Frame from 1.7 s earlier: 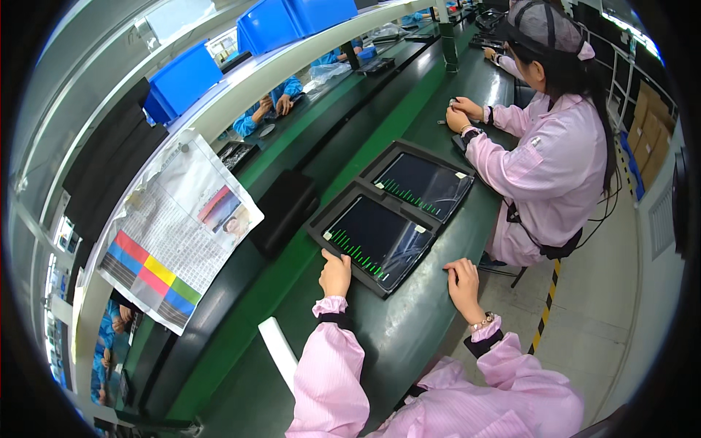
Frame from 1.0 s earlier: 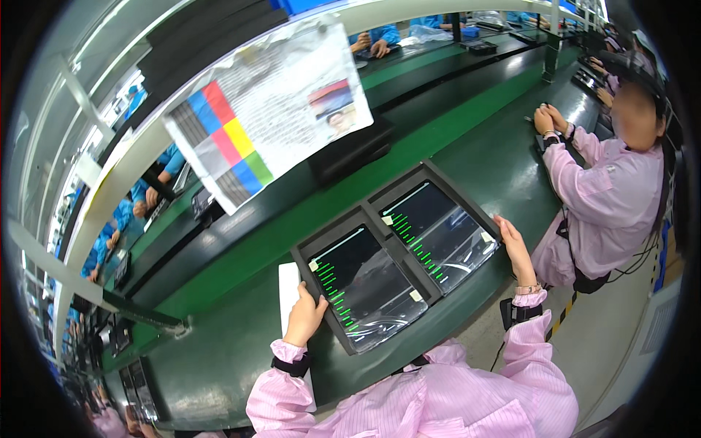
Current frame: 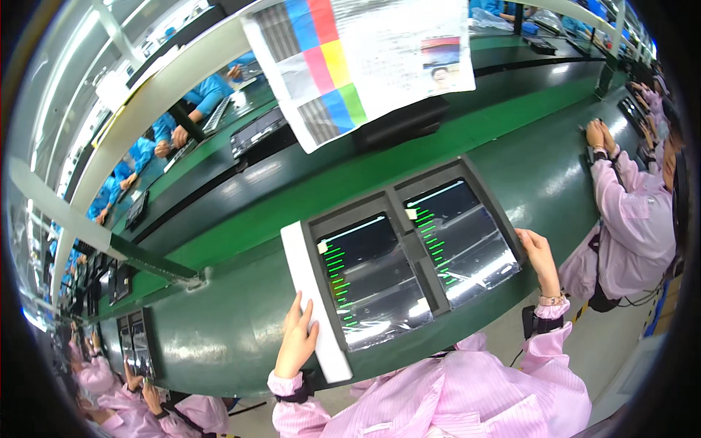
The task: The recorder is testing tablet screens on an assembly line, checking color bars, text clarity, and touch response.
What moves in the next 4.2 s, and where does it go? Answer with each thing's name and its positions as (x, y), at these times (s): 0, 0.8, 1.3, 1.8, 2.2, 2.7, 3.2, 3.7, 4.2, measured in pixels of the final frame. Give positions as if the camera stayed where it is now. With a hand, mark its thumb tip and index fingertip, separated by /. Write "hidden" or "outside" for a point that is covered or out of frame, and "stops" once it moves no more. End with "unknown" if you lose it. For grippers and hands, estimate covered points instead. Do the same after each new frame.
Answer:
white foam strip: (312, 304) (354, 273) (349, 254) (347, 222) (354, 215) (352, 228) (352, 259) (344, 278) (358, 260)
left hand: (315, 325)/(312, 302) (325, 298)/(321, 281) (321, 299)/(318, 285) (317, 301)/(313, 281) (316, 301)/(310, 279) (317, 300)/(313, 281) (320, 304)/(314, 283) (332, 326)/(327, 308) (331, 336)/(336, 318)
right hand: (524, 234)/(517, 233) (514, 234)/(512, 234) (501, 223)/(504, 209) (496, 220)/(501, 202) (499, 218)/(502, 201) (499, 213)/(503, 198) (495, 217)/(499, 200) (509, 227)/(510, 207) (496, 260)/(488, 243)

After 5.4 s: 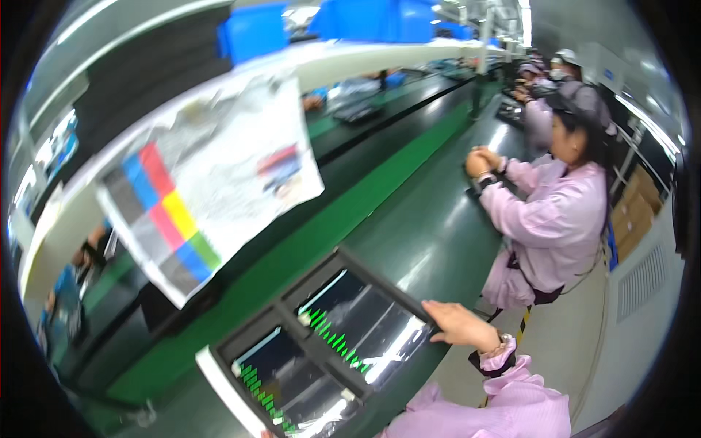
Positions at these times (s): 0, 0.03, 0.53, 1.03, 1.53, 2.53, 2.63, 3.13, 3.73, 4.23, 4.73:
black tray holding two tablets: (318, 345) (316, 345) (321, 342) (275, 279) (249, 274) (185, 331) stops
white foam strip: (234, 400) (234, 400) (234, 400) (234, 400) (234, 400) (273, 425) (269, 423) (247, 406) (261, 435) (271, 431) (265, 419)
left hand: outside/(267, 434) outside/(266, 435) outside/(260, 412) (262, 354)/(227, 320) (221, 350)/(195, 327) (254, 364)/(247, 355) (259, 366)/(256, 357) (262, 376)/(269, 365) (254, 373)/(267, 363) stops
right hand: (438, 330)/(433, 299) (433, 335)/(429, 301) (421, 326)/(425, 303) (371, 259)/(371, 231) (325, 246)/(327, 221) (280, 377)/(277, 376) (283, 378)/(280, 379) (287, 379)/(287, 389) (295, 389)/(287, 396) unknown

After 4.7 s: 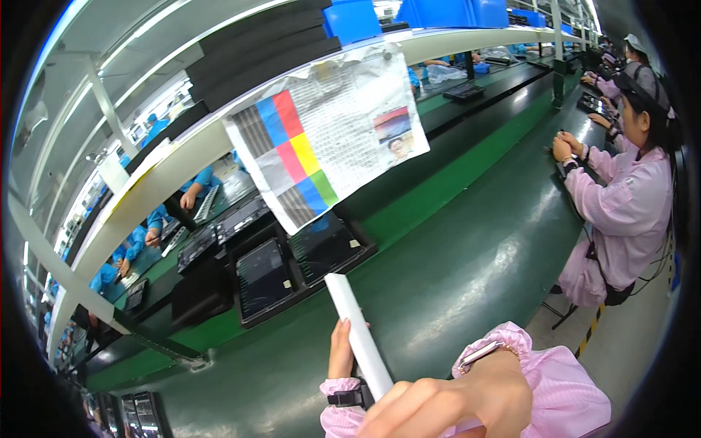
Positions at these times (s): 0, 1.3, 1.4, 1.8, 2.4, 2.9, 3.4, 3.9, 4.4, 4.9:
white foam strip: (360, 342) (385, 349) (382, 349) (369, 340) (375, 306) (319, 300) (318, 298) (316, 303) (305, 274) (321, 289)
left hand: (342, 322)/(356, 316) (362, 325)/(368, 323) (356, 323)/(365, 327) (326, 324)/(340, 323) (382, 331)/(383, 330) (324, 326)/(330, 321) (325, 324)/(345, 322) (325, 322)/(344, 326) (348, 328)/(343, 319) (337, 326)/(347, 320)
right hand: outside (374, 302)/(362, 311) (373, 303)/(361, 314) (364, 328)/(362, 338) (382, 293)/(371, 299) (366, 337)/(358, 335) (371, 313)/(370, 318) (370, 312)/(371, 319) (363, 317)/(353, 320) (358, 323)/(358, 338)

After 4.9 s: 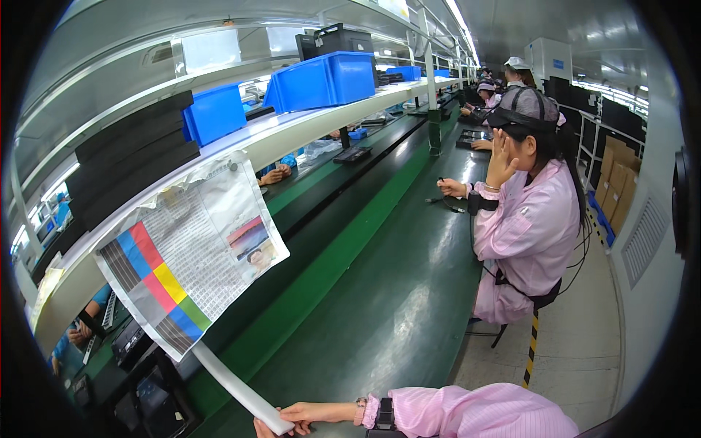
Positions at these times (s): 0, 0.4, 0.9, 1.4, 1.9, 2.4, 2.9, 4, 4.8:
white foam strip: (235, 388) (231, 396) (229, 391) (214, 389) (210, 389) (224, 390) (226, 392) (235, 394) (234, 392)
left hand: (262, 422)/(269, 413) (259, 423)/(266, 414) (265, 420)/(268, 413) (278, 419)/(267, 407) (279, 420)/(270, 409) (273, 421)/(271, 409) stops
right hand: (280, 416)/(287, 428) (279, 415)/(280, 424) (280, 423)/(276, 426) (282, 423)/(274, 424) (284, 421)/(274, 422) (284, 425)/(282, 427) stops

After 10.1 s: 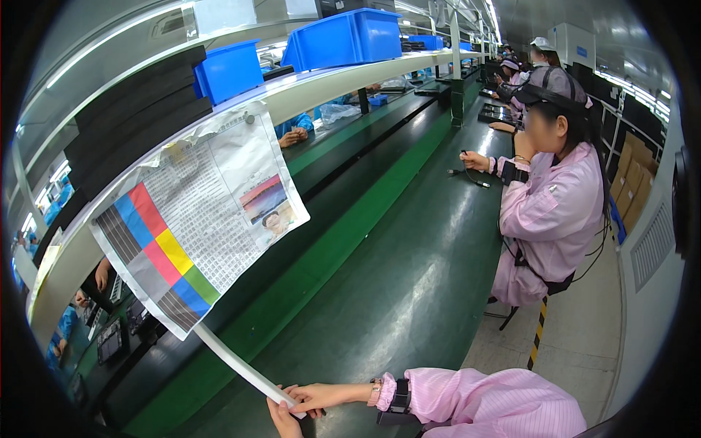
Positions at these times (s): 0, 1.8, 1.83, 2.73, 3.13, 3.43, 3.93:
white foam strip: (241, 367) (243, 364) (243, 364) (223, 371) (245, 363) (243, 356) (250, 345)

